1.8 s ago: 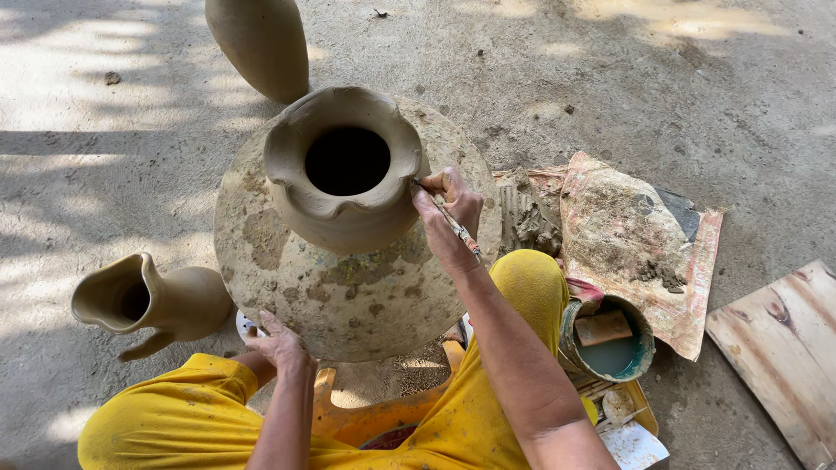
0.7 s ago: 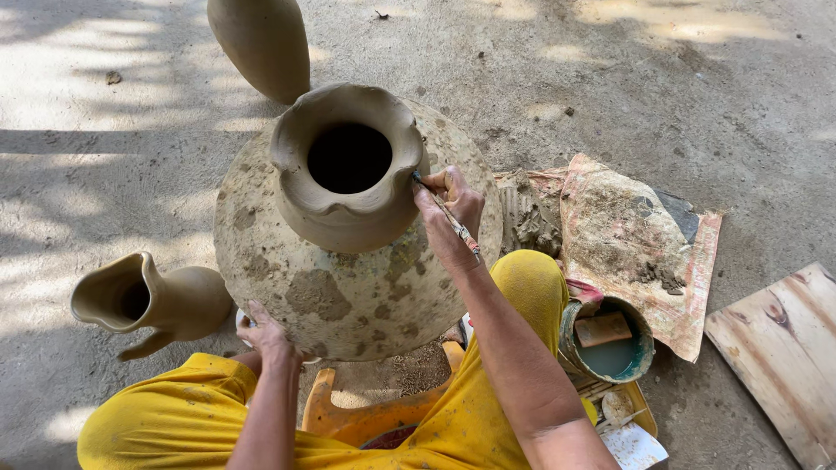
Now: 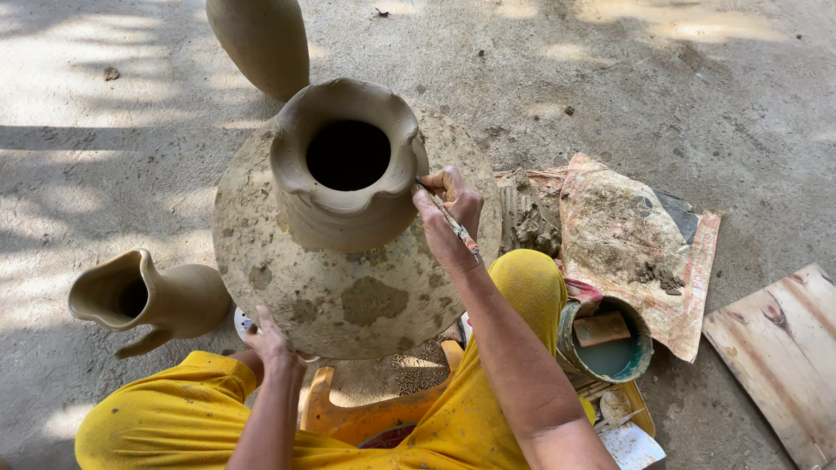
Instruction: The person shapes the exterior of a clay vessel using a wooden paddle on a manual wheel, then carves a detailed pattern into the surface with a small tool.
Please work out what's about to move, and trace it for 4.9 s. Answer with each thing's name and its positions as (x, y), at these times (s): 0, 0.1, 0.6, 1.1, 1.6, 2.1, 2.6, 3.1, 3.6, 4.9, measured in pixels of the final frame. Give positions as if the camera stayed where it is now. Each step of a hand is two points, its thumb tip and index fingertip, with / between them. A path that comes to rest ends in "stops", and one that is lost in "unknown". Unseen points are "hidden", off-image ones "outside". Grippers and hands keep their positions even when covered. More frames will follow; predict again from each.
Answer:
thin carving tool: (451, 219) (450, 219) (448, 221) (451, 222) (465, 208) (463, 208) (456, 209) (453, 215) (456, 220) (465, 222)
left hand: (256, 307)/(248, 321) (239, 295)/(233, 312) (237, 299)/(235, 316) (241, 296)/(228, 313) (297, 274)/(220, 271) (389, 241)/(292, 202) (409, 226)/(307, 214) (434, 232)/(329, 225) (451, 255)/(372, 226) (416, 258)/(326, 238)

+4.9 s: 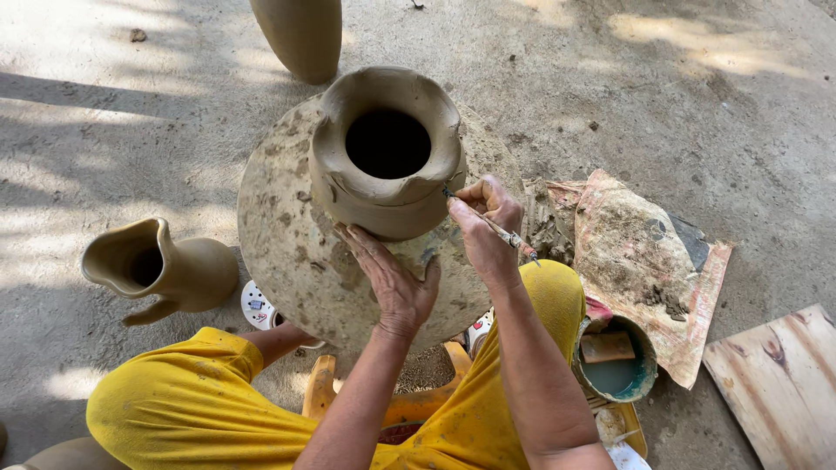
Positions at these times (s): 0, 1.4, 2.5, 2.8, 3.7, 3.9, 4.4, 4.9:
thin carving tool: (495, 228) (497, 229) (501, 232) (499, 233) (514, 232) (500, 227) (526, 246) (499, 240)
left hand: (437, 259)/(352, 227) (411, 266)/(386, 245) (475, 296)/(465, 258) (482, 293)/(475, 260) (312, 239)/(291, 215) (292, 188)/(308, 161) (295, 227)/(278, 209) (297, 246)/(294, 242)
right hand: (453, 198)/(458, 200) (454, 201)/(459, 202) (458, 204)/(462, 207) (458, 206)/(460, 209) (488, 203)/(486, 184) (474, 198)/(472, 178) (504, 200)/(487, 190) (490, 222)/(487, 209)

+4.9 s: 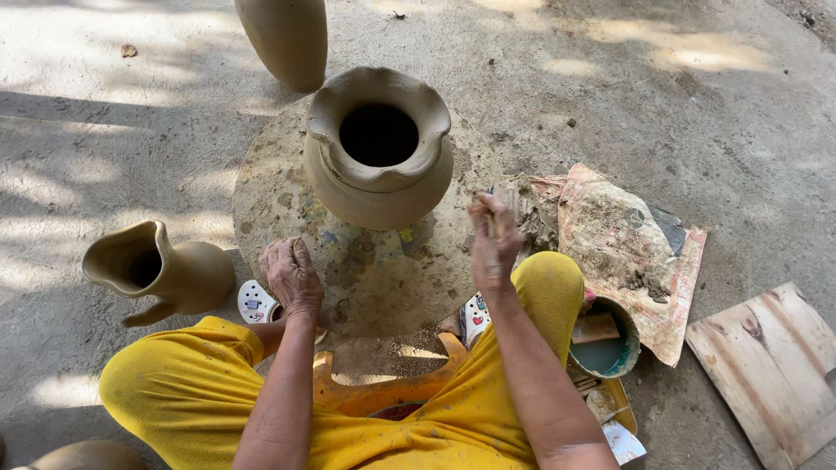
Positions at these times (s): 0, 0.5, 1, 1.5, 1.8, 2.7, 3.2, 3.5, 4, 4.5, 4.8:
clay vase with ruffled rim: (379, 150) (379, 150) (379, 150) (379, 150) (379, 151) (369, 139) stops
round pottery wheel: (371, 218) (371, 218) (371, 218) (371, 218) (371, 218) (371, 218) (371, 218) (371, 218) (380, 199) stops
thin carving tool: (492, 225) (487, 231) (442, 317) (503, 242) (469, 238) (471, 232) (462, 223) (461, 222) (468, 222) stops
left hand: (297, 240)/(294, 237) (284, 258)/(281, 253) (385, 273)/(391, 272) (366, 214)/(277, 166) (385, 215)/(300, 145) (376, 206)/(296, 138) (379, 205)/(293, 141) (377, 204)/(292, 145) (376, 227)/(298, 148) (377, 233)/(302, 155) (381, 226)/(299, 157)
right hand: (483, 208)/(480, 196) (472, 238)/(458, 234) (411, 324)/(396, 308) (493, 212)/(483, 200) (459, 204)/(457, 184) (467, 201)/(450, 188) (446, 195)/(444, 187) (449, 194)/(442, 185) (454, 193)/(452, 188) stops

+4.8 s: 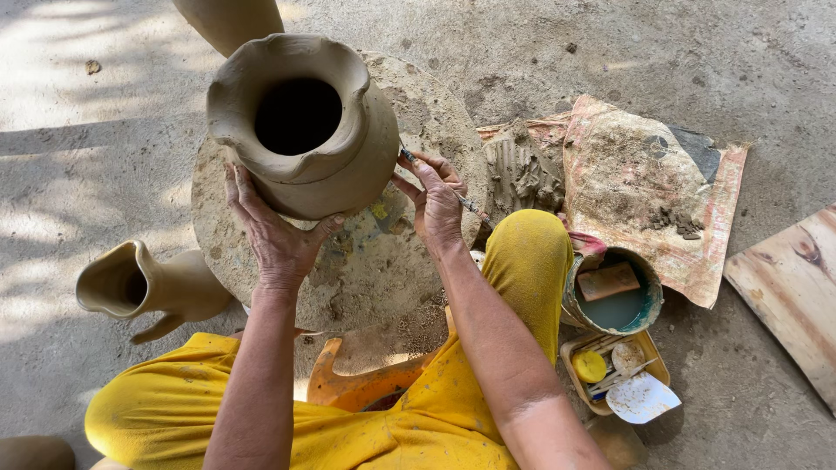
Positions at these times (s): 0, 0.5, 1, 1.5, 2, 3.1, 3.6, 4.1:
left hand: (348, 221)/(237, 168) (351, 212)/(238, 173) (360, 202)/(247, 181) (328, 226)/(226, 150) (344, 218)/(235, 165) (325, 219)/(217, 151) (346, 204)/(230, 165) (354, 198)/(235, 177)

